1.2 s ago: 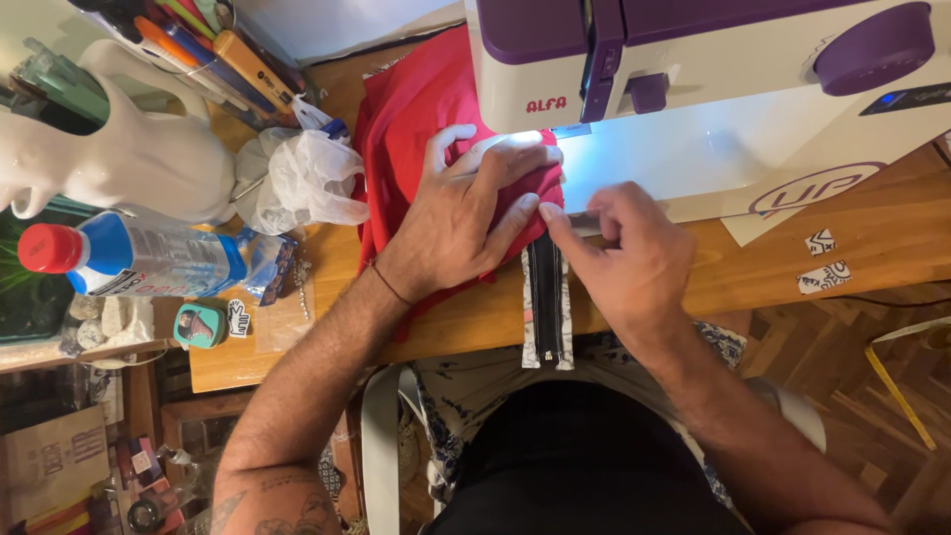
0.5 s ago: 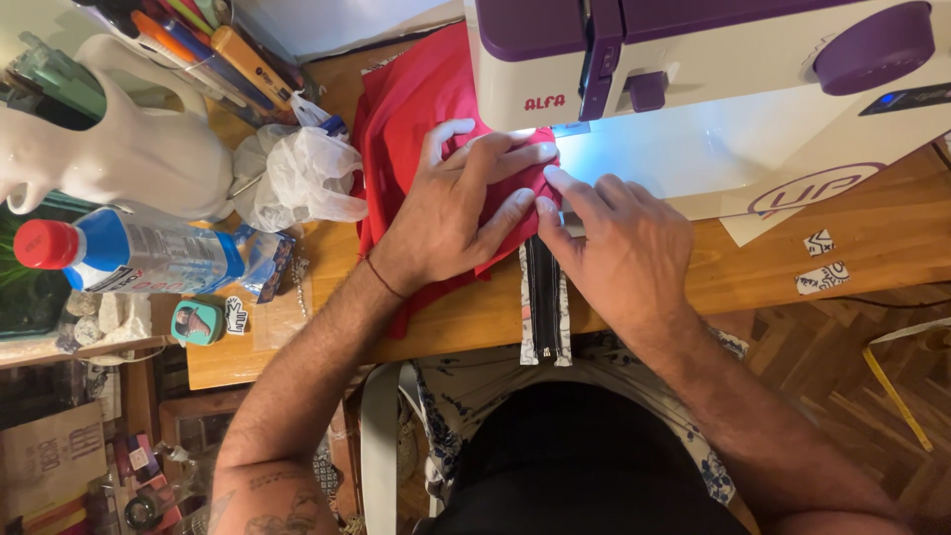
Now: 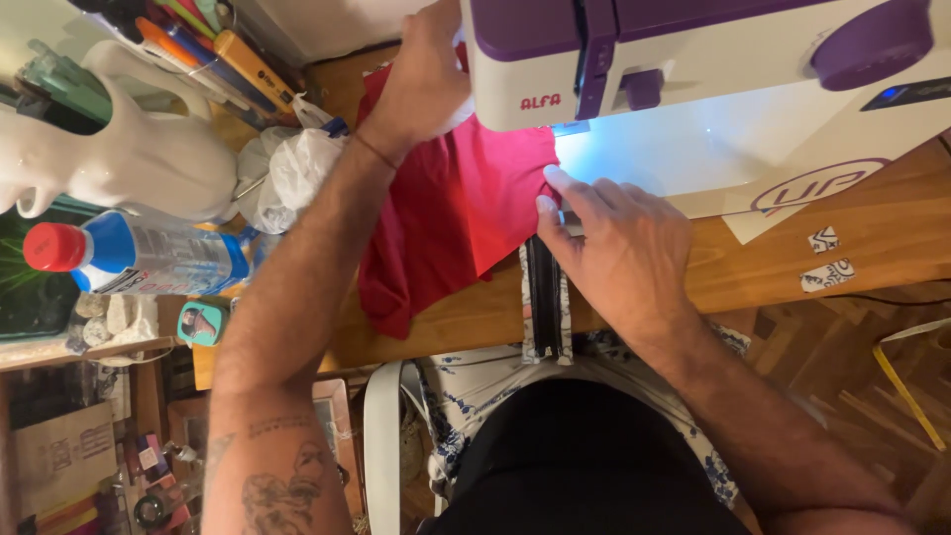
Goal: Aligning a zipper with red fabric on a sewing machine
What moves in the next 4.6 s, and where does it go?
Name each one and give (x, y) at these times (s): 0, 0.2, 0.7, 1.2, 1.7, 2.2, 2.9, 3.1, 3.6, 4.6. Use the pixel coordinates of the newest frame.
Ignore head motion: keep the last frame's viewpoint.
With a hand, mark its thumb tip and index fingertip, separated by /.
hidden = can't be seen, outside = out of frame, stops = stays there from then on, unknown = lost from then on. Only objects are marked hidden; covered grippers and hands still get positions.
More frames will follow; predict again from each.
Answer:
red fabric: (453, 181) (452, 182) (452, 181) (439, 181) (435, 179) (438, 180) (420, 159) stops
left hand: (535, 57)/(521, 21) (532, 58)/(516, 27) (514, 65)/(499, 66) (516, 61)/(538, 22) outside/(466, 4) outside (511, 148)/(499, 105) (521, 155)/(492, 112) (515, 161)/(502, 96) (524, 160)/(489, 129)
right hand: (549, 196)/(553, 176) (551, 198)/(553, 178) (554, 194)/(553, 176) (545, 194)/(556, 189) (546, 192)/(559, 192) stops

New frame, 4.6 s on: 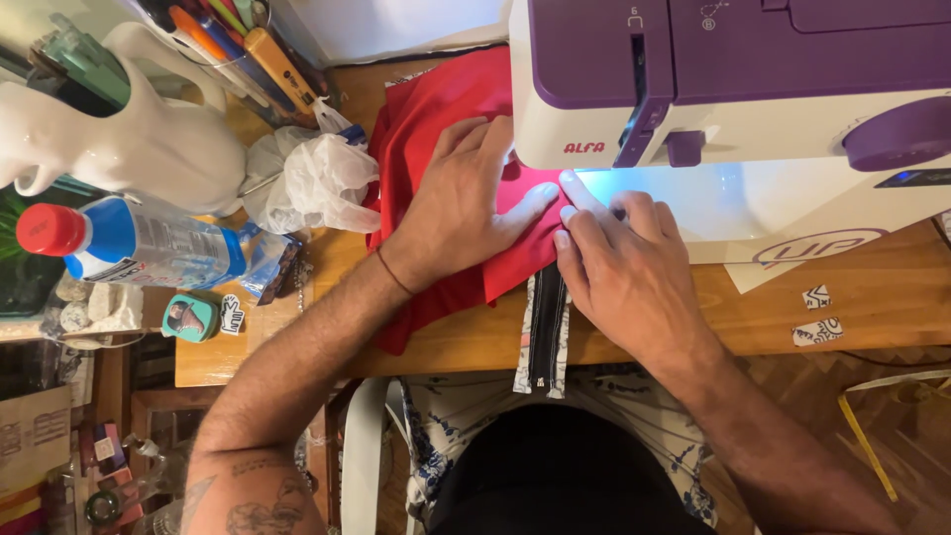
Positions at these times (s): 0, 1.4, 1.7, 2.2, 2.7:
left hand: (548, 196)/(518, 162) (548, 195)/(517, 197) (551, 204)/(537, 138) (551, 207)/(530, 131) (548, 200)/(529, 114)

